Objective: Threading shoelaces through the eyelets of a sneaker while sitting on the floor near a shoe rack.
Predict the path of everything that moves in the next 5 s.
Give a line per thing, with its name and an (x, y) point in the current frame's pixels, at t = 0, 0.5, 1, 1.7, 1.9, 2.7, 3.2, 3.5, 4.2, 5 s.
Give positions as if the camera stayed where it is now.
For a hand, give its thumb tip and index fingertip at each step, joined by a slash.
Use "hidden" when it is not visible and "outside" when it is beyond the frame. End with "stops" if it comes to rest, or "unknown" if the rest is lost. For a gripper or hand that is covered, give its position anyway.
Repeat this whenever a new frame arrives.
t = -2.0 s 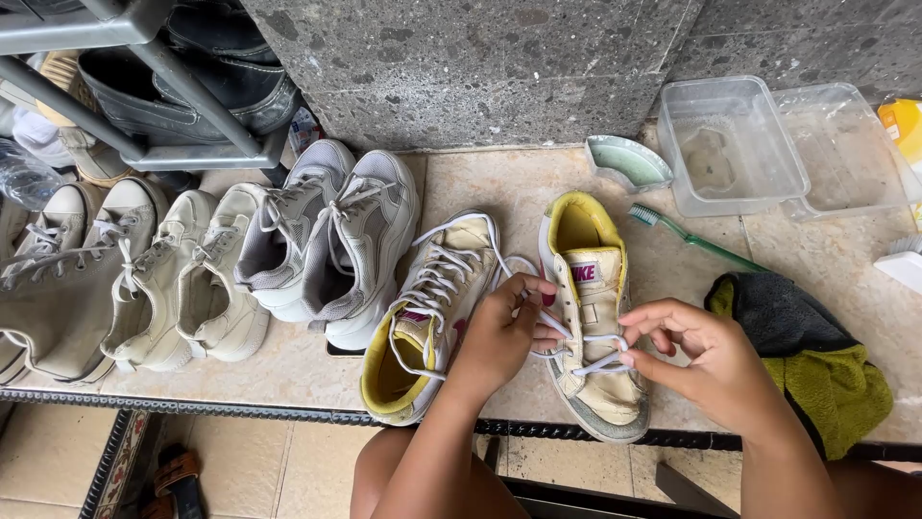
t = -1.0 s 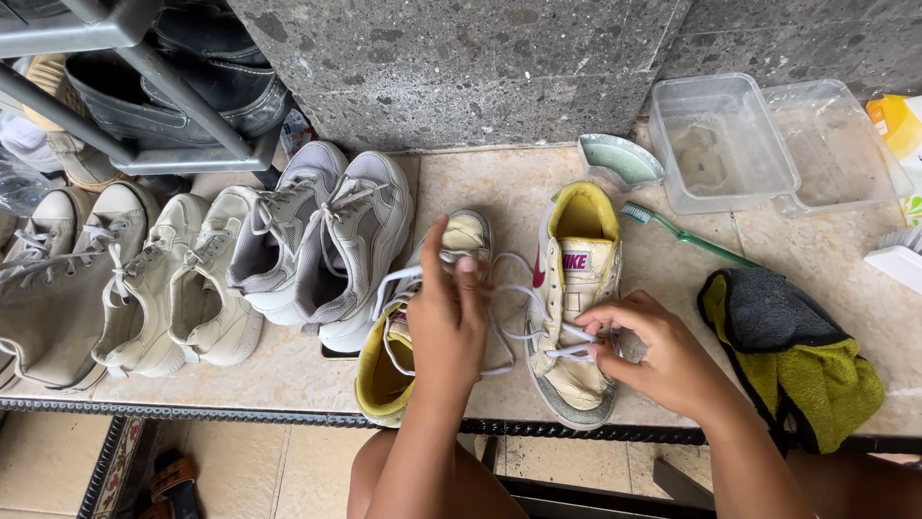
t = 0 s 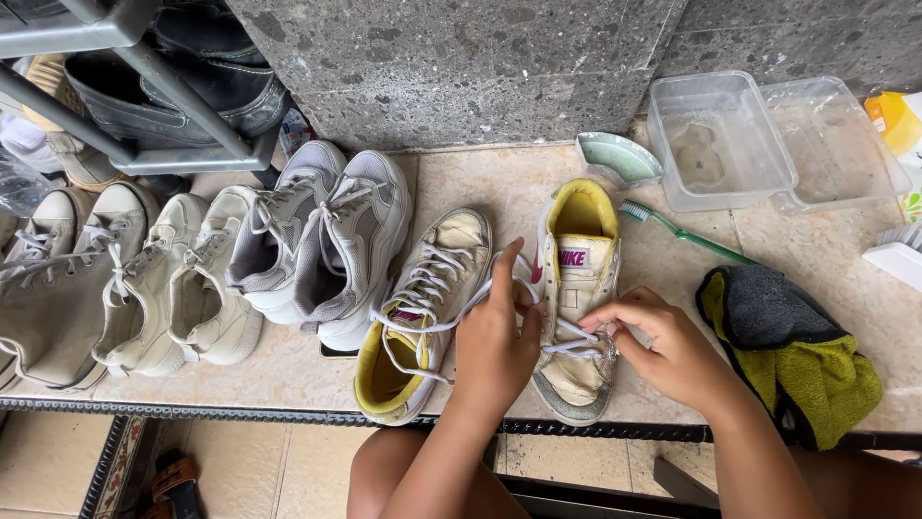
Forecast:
white shoelace: (568, 339) (563, 337) (557, 331) (573, 306) (582, 311) (589, 314) (562, 312) (551, 308) (549, 314) (579, 332)
left hand: (534, 315)/(517, 245) (520, 339)/(529, 312) (543, 319)/(564, 302) (538, 295)/(533, 247) (520, 298)/(532, 277) (584, 318)/(589, 296) (503, 283)/(518, 277) (454, 270)/(463, 262) (404, 267)/(412, 281) (561, 311)/(581, 293)
right hand: (618, 335)/(588, 332) (614, 333)/(584, 334) (555, 343)/(551, 322) (598, 345)/(609, 280) (662, 327)/(676, 280) (623, 330)/(624, 309) (609, 336)/(603, 320) (623, 339)/(611, 328) (636, 343)/(637, 352) (616, 323)/(585, 296)

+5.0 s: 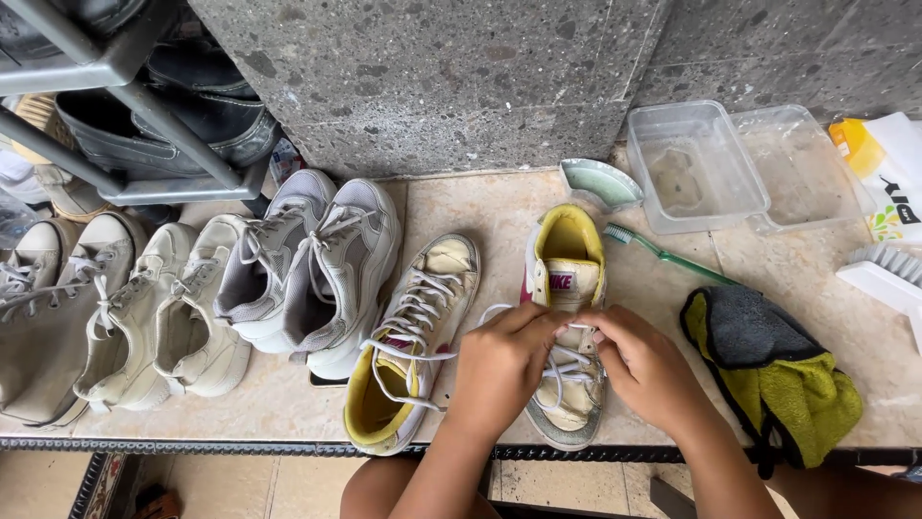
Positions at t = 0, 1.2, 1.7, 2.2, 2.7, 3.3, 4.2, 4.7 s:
white shoelace: (569, 353) (585, 362) (585, 365) (563, 358) (573, 357) (596, 347) (598, 337) (597, 347)
left hand: (550, 333)/(570, 315) (583, 345)/(590, 343) (580, 332)/(587, 326) (530, 309)/(537, 291) (529, 311)/(545, 290) (522, 313)/(540, 294) (545, 312)/(545, 315) (553, 323)/(551, 319)
right hand: (605, 344)/(574, 317) (611, 355)/(618, 332) (599, 351)/(602, 355) (602, 360)/(604, 350) (641, 330)/(636, 342) (660, 314)/(656, 316) (640, 326)/(638, 327) (647, 320)/(642, 323)

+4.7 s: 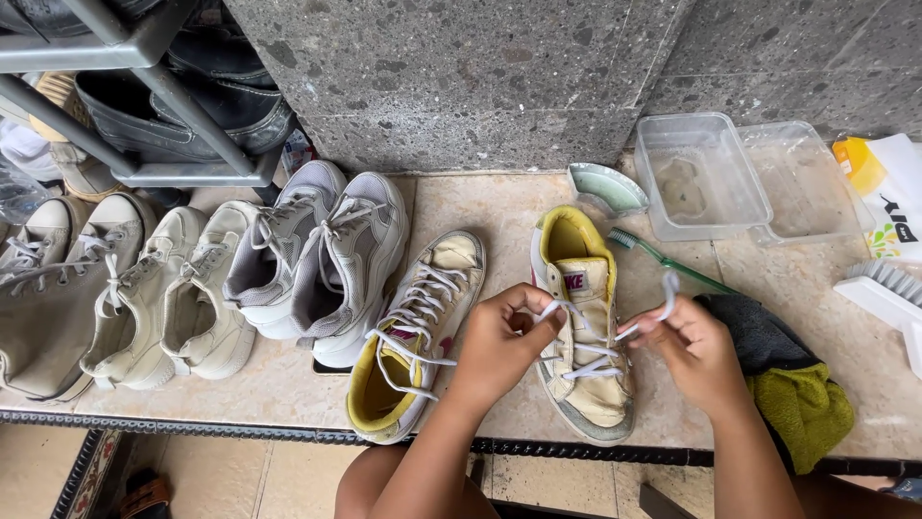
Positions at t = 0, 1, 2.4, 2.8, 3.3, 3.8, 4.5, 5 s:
white shoelace: (596, 346) (600, 347) (594, 349) (590, 350) (595, 344) (595, 347) (643, 331) (594, 296)
left hand: (555, 320)/(553, 316) (549, 353)/(545, 328) (556, 351)/(557, 344) (558, 316)/(550, 306) (545, 327)/(525, 294) (542, 331)/(526, 295) (636, 355)/(622, 343) (601, 321)/(590, 325)
right hand: (646, 322)/(641, 325) (648, 320)/(637, 319) (652, 313)/(645, 311) (637, 323)/(631, 322) (649, 311)/(642, 315) (674, 302)/(652, 303) (673, 315)/(649, 307) (759, 362)/(747, 344)

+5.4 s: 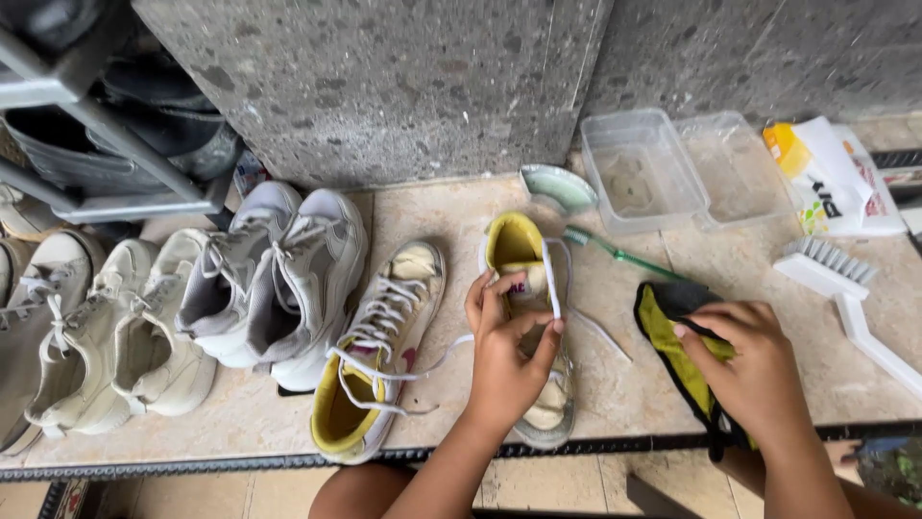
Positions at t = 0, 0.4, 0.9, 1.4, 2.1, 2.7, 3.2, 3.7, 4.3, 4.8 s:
white shoelace: (553, 296) (588, 320) (589, 324) (604, 330) (607, 336) (610, 337) (631, 325) (663, 315) (625, 329) (636, 311)
yellow-green and gray cloth: (694, 346) (674, 358) (664, 361) (669, 359) (670, 361) (672, 361) (678, 362) (695, 362) (678, 354) (677, 351)
left hand: (559, 324)/(562, 326) (574, 336)/(582, 334) (561, 331)/(582, 312) (578, 379)/(569, 300) (581, 388)/(564, 301) (585, 393)/(566, 307) (581, 386)/(566, 343) (610, 366)/(595, 312) (597, 351)/(582, 350) (603, 354)/(595, 357)
right hand: (683, 338)/(683, 321) (596, 343)/(572, 338) (571, 351)/(564, 327) (581, 351)/(575, 325) (586, 353)/(585, 335) (619, 345)/(622, 316) (712, 328)/(723, 297) (714, 337)/(719, 312) (623, 341)/(612, 324) (621, 339)/(618, 312)

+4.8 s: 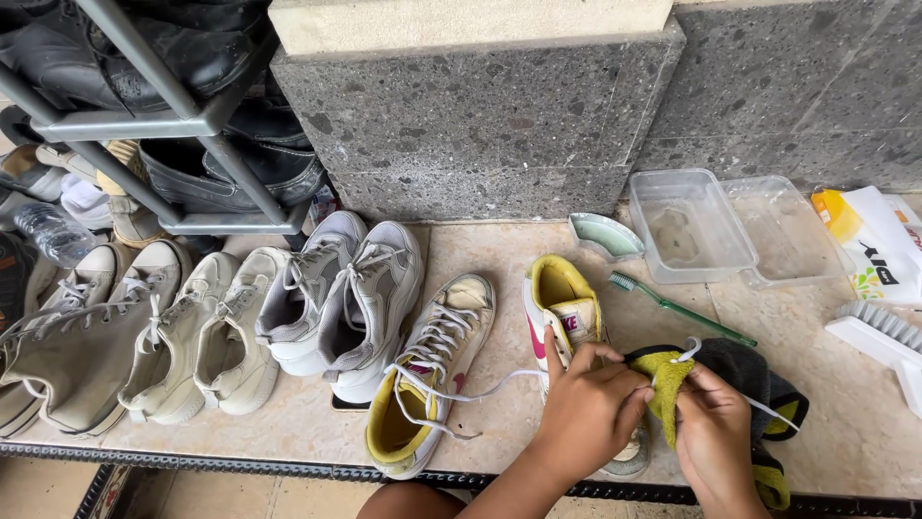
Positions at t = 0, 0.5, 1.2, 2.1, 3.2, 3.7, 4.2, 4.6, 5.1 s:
white shoelace: (686, 355) (735, 381) (682, 377) (664, 381) (608, 406) (579, 396) (555, 357) (568, 344) (598, 338)
yellow-green and gray cloth: (732, 392) (714, 387) (722, 395) (693, 388) (807, 395) (728, 391) (695, 399) (701, 395) (705, 393)
left hand: (650, 395)/(641, 398) (702, 482)/(696, 482) (654, 414)/(636, 416) (609, 423)/(618, 419) (535, 361)/(535, 331) (543, 356)/(555, 336) (542, 345)/(551, 343) (510, 327)/(522, 302) (515, 333)/(523, 324)
right hand: (664, 385)/(662, 358) (746, 354)/(752, 336) (655, 382)/(646, 381) (694, 378)/(700, 341) (903, 351)/(876, 314) (660, 369)/(653, 352) (557, 391)/(538, 353) (589, 375)/(584, 351) (587, 363)/(579, 349)

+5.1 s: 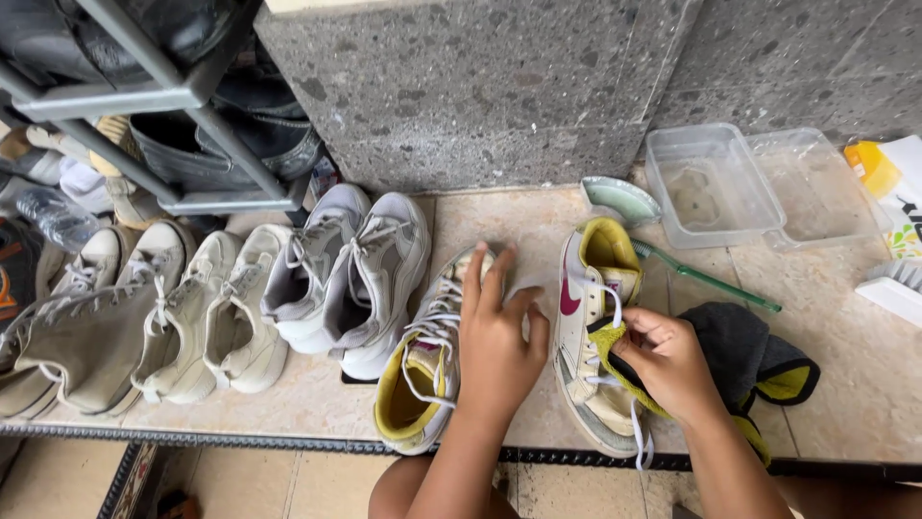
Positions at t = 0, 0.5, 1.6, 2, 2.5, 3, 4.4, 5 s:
white shoelace: (614, 310) (611, 292) (577, 307) (586, 303) (589, 309) (611, 318) (574, 352) (586, 349)
left hand: (528, 308)/(536, 298) (599, 363)/(591, 334) (585, 361)/(580, 359) (598, 349)/(584, 347) (604, 340)/(610, 336) (585, 383)/(611, 334) (581, 366)/(607, 314) (602, 361)/(608, 360)
right hand: (602, 336)/(594, 322) (613, 340)/(607, 317) (608, 342)/(598, 320) (615, 333)/(605, 324) (589, 369)/(582, 338) (602, 364)/(594, 336) (638, 356)/(631, 330) (633, 354)/(631, 338)

